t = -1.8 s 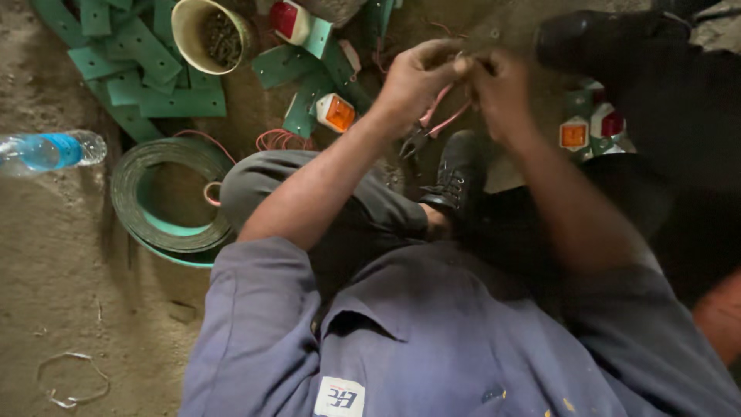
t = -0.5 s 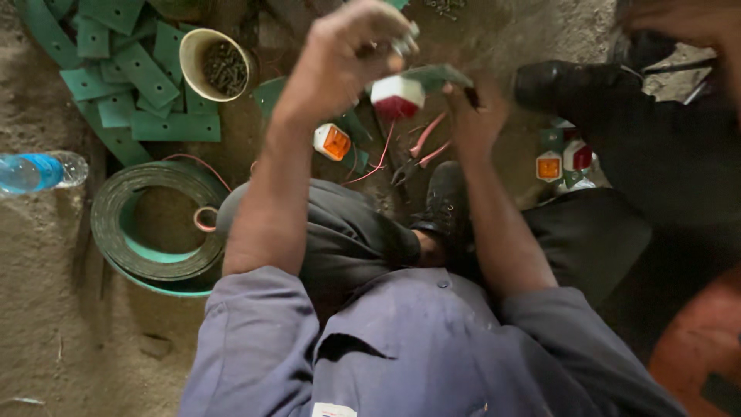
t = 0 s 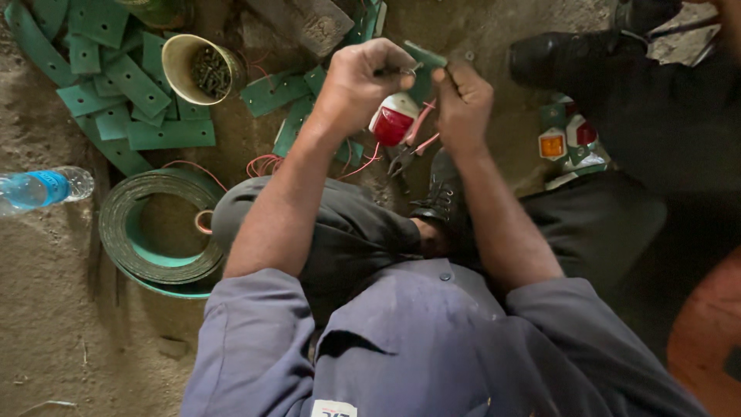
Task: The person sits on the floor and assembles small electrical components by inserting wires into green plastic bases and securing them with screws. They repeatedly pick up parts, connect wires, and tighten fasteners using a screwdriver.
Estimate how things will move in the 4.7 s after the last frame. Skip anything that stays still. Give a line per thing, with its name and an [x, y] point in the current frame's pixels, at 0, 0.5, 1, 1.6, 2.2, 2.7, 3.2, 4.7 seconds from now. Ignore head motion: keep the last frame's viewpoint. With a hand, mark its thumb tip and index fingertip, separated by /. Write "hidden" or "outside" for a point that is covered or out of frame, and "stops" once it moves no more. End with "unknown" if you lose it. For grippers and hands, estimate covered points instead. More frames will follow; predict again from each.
red lamp on green strip: [402, 104] [400, 90] [392, 87] [387, 73] [396, 71] [400, 71] [400, 62] [391, 27]
small metal bolt with washer: [412, 70] [393, 61] [369, 49] [373, 40] [389, 43] [375, 41] [389, 41] [381, 16]
left hand: [415, 81]/[414, 63] [404, 62]/[404, 40] [346, 53]/[351, 32] [358, 49]/[362, 32] [365, 55]/[378, 34] [353, 47]/[369, 19] [378, 54]/[384, 27] [384, 36]/[377, 13]
right hand: [437, 73]/[436, 81] [439, 66]/[433, 62] [412, 86]/[384, 88] [443, 60]/[441, 48] [404, 62]/[401, 51] [399, 64]/[396, 51] [407, 61]/[402, 50] [397, 103]/[391, 89]

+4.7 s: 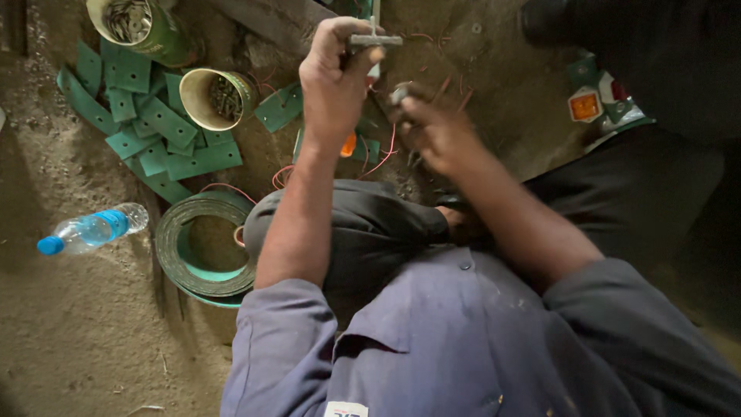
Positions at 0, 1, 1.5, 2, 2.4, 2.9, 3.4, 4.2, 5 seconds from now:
red lamp on green strip: [373, 56] [402, 77] [403, 86] [406, 109] [403, 116] [403, 117] [403, 115] [393, 69] [376, 40]
small metal bolt with washer: [374, 28] [411, 46] [393, 40] [411, 62] [414, 73] [414, 70] hidden hidden hidden
left hand: [380, 46]/[369, 26] [408, 70]/[398, 48] [380, 55]/[381, 46] [393, 73]/[396, 61] [394, 76]/[398, 66] [397, 80]/[399, 66] [401, 77]/[401, 66] [398, 57]/[396, 32] [390, 54]/[375, 18]
right hand: [406, 103]/[400, 90] [431, 68]/[424, 55] [472, 65]/[461, 54] [433, 55]/[434, 46] [421, 74]/[420, 58] [421, 73]/[422, 57] [416, 57]/[423, 63] [421, 55]/[420, 42] [392, 45]/[392, 25]

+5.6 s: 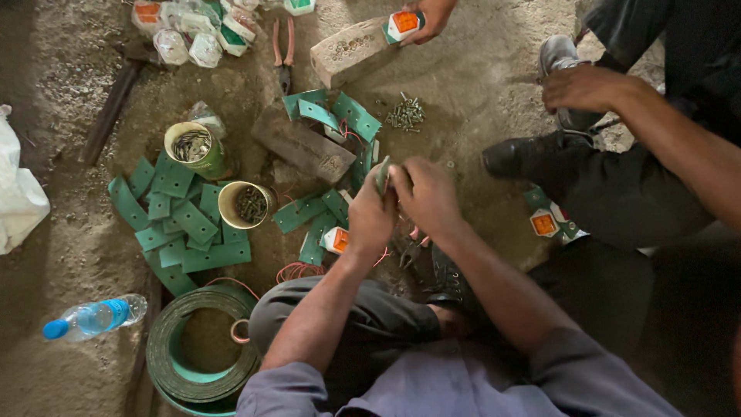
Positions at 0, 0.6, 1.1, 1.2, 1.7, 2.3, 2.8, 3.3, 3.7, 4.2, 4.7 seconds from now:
red lamp on green strip: [382, 176] [384, 170] [387, 174] [389, 176] [424, 231] hidden hidden hidden hidden hidden hidden
small metal bolt with washer: hidden hidden [397, 176] [399, 178] [413, 187] hidden hidden hidden hidden hidden hidden
left hand: [391, 185]/[383, 160] [388, 191]/[383, 158] [392, 193]/[385, 160] [393, 200]/[385, 167] [383, 208]/[392, 190] [322, 182]/[321, 174] [298, 179]/[290, 174] [343, 191]/[329, 187] [350, 191]/[340, 192] [333, 200]/[318, 194] [350, 196]/[323, 185]
right hand: [390, 170]/[401, 172] [383, 194]/[399, 174] [389, 200]/[401, 179] [394, 205]/[404, 188] [428, 287]/[456, 224] [583, 256]/[600, 261] [614, 271]/[625, 271] [595, 237]/[611, 210] [425, 258]/[412, 238] [422, 253]/[418, 239] [413, 269]/[408, 257]

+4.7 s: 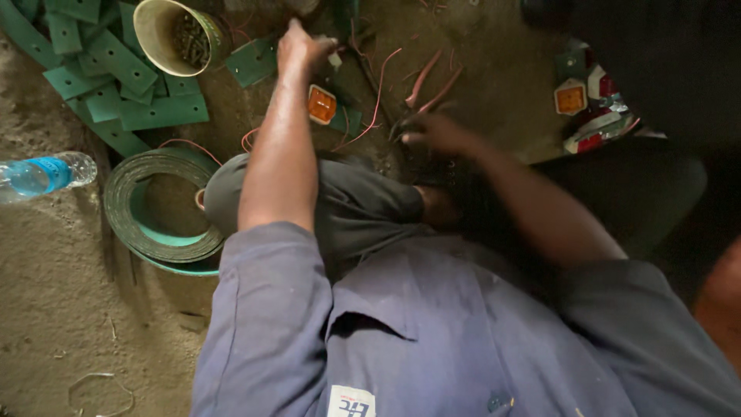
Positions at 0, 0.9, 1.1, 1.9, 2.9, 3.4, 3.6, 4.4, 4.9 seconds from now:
green lamp on green strip: [331, 64] [449, 42] [450, 77] [403, 135] [404, 128] [407, 127] [406, 126] [398, 115] [398, 115]
bunch of metal washers: hidden hidden hidden hidden hidden outside outside [383, 18] [353, 25]
left hand: [335, 41]/[299, 22] [407, 78]/[406, 43] [412, 90]/[396, 51] outside outside outside outside [377, 9]/outside [347, 23]/[344, 6]
right hand: [406, 141]/[401, 126] [487, 33]/[446, 24] [469, 41]/[453, 40] [392, 114]/[398, 110] [393, 107]/[396, 96] [398, 104]/[399, 96] [399, 103]/[401, 91] [393, 39]/[397, 25] [561, 172]/[571, 161]

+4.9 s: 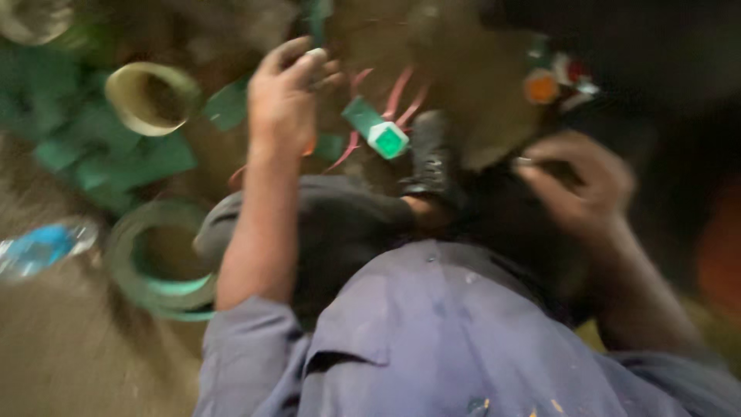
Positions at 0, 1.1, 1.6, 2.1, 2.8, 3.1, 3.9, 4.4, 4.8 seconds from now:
green lamp on green strip: [377, 129] [377, 129] [377, 129] [377, 129] [377, 129] [377, 129] [381, 118] [367, 119] [351, 102]
bunch of metal washers: [316, 56] [298, 68] [290, 48] [302, 39] [349, 48] hidden hidden hidden hidden
small metal bolt: hidden hidden hidden outside [359, 50] [356, 47] [365, 70] hidden hidden
left hand: [310, 55]/[305, 40] [285, 61]/[282, 45] [282, 47]/[279, 38] [300, 38]/[301, 35] [344, 50]/[344, 40] [353, 51]/[354, 46] [357, 79]/[358, 62] [371, 84]/[341, 66] [348, 68]/[345, 58]

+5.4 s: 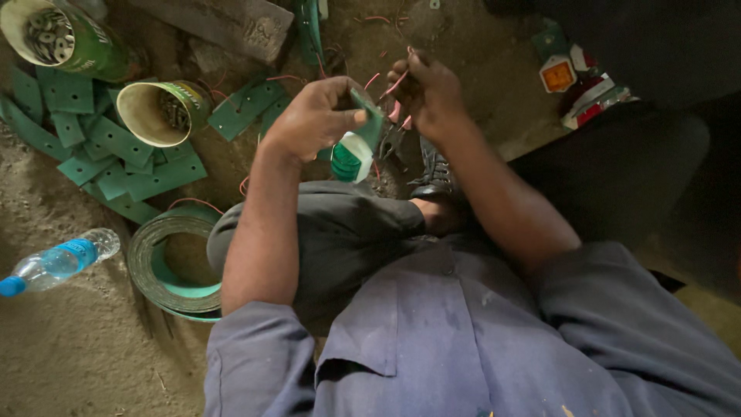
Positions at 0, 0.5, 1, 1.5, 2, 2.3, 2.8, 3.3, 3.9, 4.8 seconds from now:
green lamp on green strip: [358, 139] [364, 114] [362, 109] [363, 107] [356, 91] [329, 74] [365, 71] [361, 78] [359, 63] [348, 84]
small metal bolt: hidden [372, 76] [366, 77] [368, 76] [350, 53] [374, 59] [366, 53] [364, 56] [365, 37] [357, 32]
left hand: [367, 119]/[367, 106] [360, 89]/[358, 74] [358, 96]/[356, 78] [363, 96]/[358, 75] [355, 68]/[343, 54] [373, 85]/[368, 68] [369, 81]/[356, 57] [371, 81]/[352, 42] [370, 64]/[363, 43] [350, 52]/[345, 39]
right hand: [413, 58]/[408, 53] [382, 88]/[377, 75] [380, 85]/[379, 76] [388, 93]/[377, 76] [388, 87]/[391, 75] [376, 91]/[353, 96] [386, 51]/[385, 45] [391, 68]/[376, 54] outside [383, 42]/[376, 29]

